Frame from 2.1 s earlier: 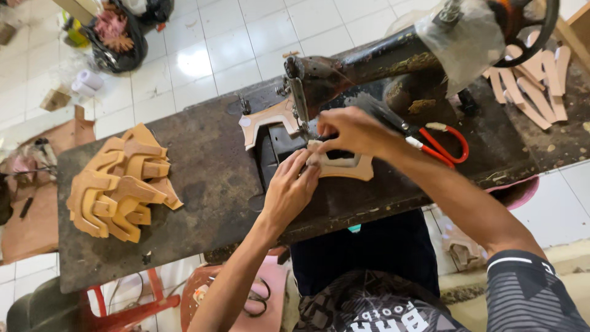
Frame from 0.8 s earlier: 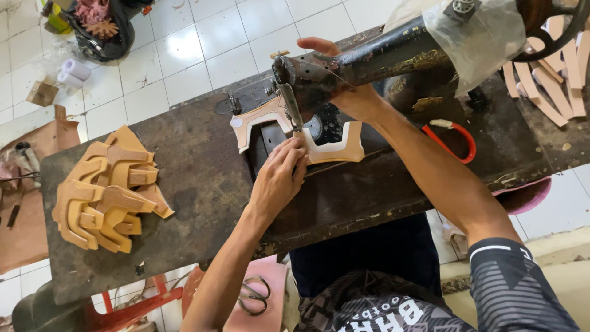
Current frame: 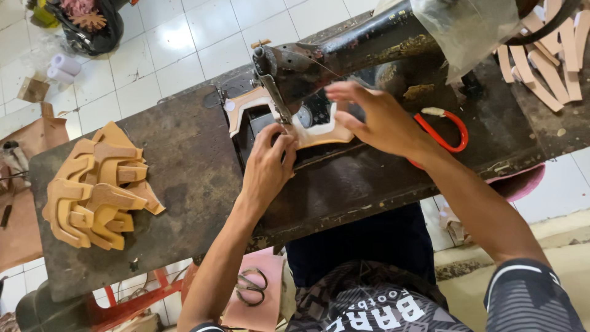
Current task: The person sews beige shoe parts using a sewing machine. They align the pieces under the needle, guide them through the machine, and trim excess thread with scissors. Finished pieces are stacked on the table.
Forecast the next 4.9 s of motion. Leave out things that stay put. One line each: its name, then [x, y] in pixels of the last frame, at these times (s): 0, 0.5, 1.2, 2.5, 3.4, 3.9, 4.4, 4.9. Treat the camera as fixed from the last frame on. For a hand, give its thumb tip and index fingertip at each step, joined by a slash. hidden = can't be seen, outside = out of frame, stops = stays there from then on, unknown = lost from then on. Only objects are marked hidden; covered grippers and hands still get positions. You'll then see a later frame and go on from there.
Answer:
beige shoe part with white lining: [319, 137] [319, 131] [310, 130] [310, 130] [310, 130] [317, 112] [313, 106] [313, 104]
beige shoe part with round sticker: [249, 99] [249, 99] hidden outside hidden hidden hidden hidden
red-handled scissors: [420, 122] [407, 124] [342, 122] [407, 125] stops
left hand: [295, 145]/[290, 138] [289, 138]/[286, 132] [264, 85]/[260, 71] [373, 174]/[368, 169] [345, 157]/[341, 151] [295, 130]/[291, 112] [295, 126]/[298, 109] [303, 122]/[298, 104]
right hand: [336, 115]/[332, 90] [420, 143]/[426, 111] [330, 143]/[353, 119] [575, 227]/[570, 232] [389, 171]/[388, 167] [335, 127]/[335, 97] [307, 117]/[310, 105] [304, 115]/[308, 103]

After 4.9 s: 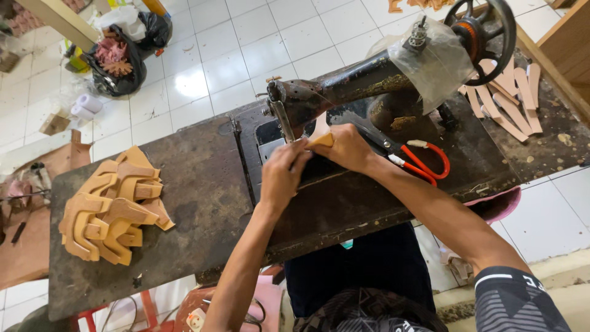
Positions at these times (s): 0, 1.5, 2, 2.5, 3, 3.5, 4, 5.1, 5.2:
beige shoe part with white lining: [317, 137] [311, 153] [310, 154] [309, 156] [307, 157] [304, 155] stops
left hand: [308, 152]/[304, 137] [315, 170]/[314, 154] [313, 171]/[313, 155] [305, 172]/[307, 160] [300, 171]/[301, 162] [297, 169]/[299, 158] [305, 181]/[301, 169] [297, 177]/[305, 161] [297, 176]/[305, 160]
right hand: [309, 147]/[312, 137] [331, 160]/[335, 146] [329, 162]/[332, 152] [329, 170]/[328, 160] [325, 174]/[326, 166] [321, 176]/[318, 170] [320, 176]/[316, 170] [324, 171]/[319, 163] [324, 171]/[319, 162]

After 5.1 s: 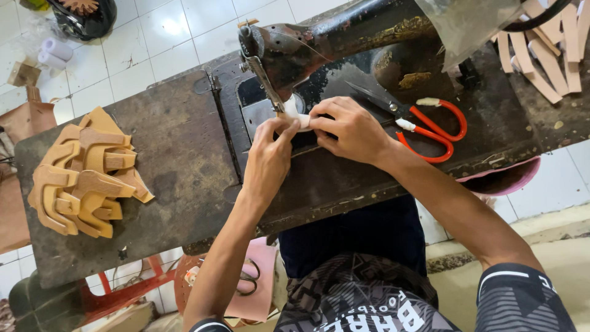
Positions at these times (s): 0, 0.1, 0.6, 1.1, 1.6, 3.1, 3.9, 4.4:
beige shoe part with white lining: [293, 113] [294, 111] [293, 109] [296, 99] [299, 97] [251, 94] [258, 133] [244, 117]
left hand: [287, 141]/[296, 122] [287, 139]/[296, 121] [280, 136]/[290, 121] [273, 132]/[284, 120] [277, 129]/[278, 122] [277, 127]/[267, 112] [295, 129]/[275, 118] [284, 119]/[262, 109]
right hand: [318, 134]/[312, 125] [318, 134]/[313, 124] [317, 135]/[312, 128] [316, 140]/[302, 131] [307, 149]/[289, 139] [291, 83]/[285, 83] [292, 84]/[285, 89] [292, 86]/[283, 89]

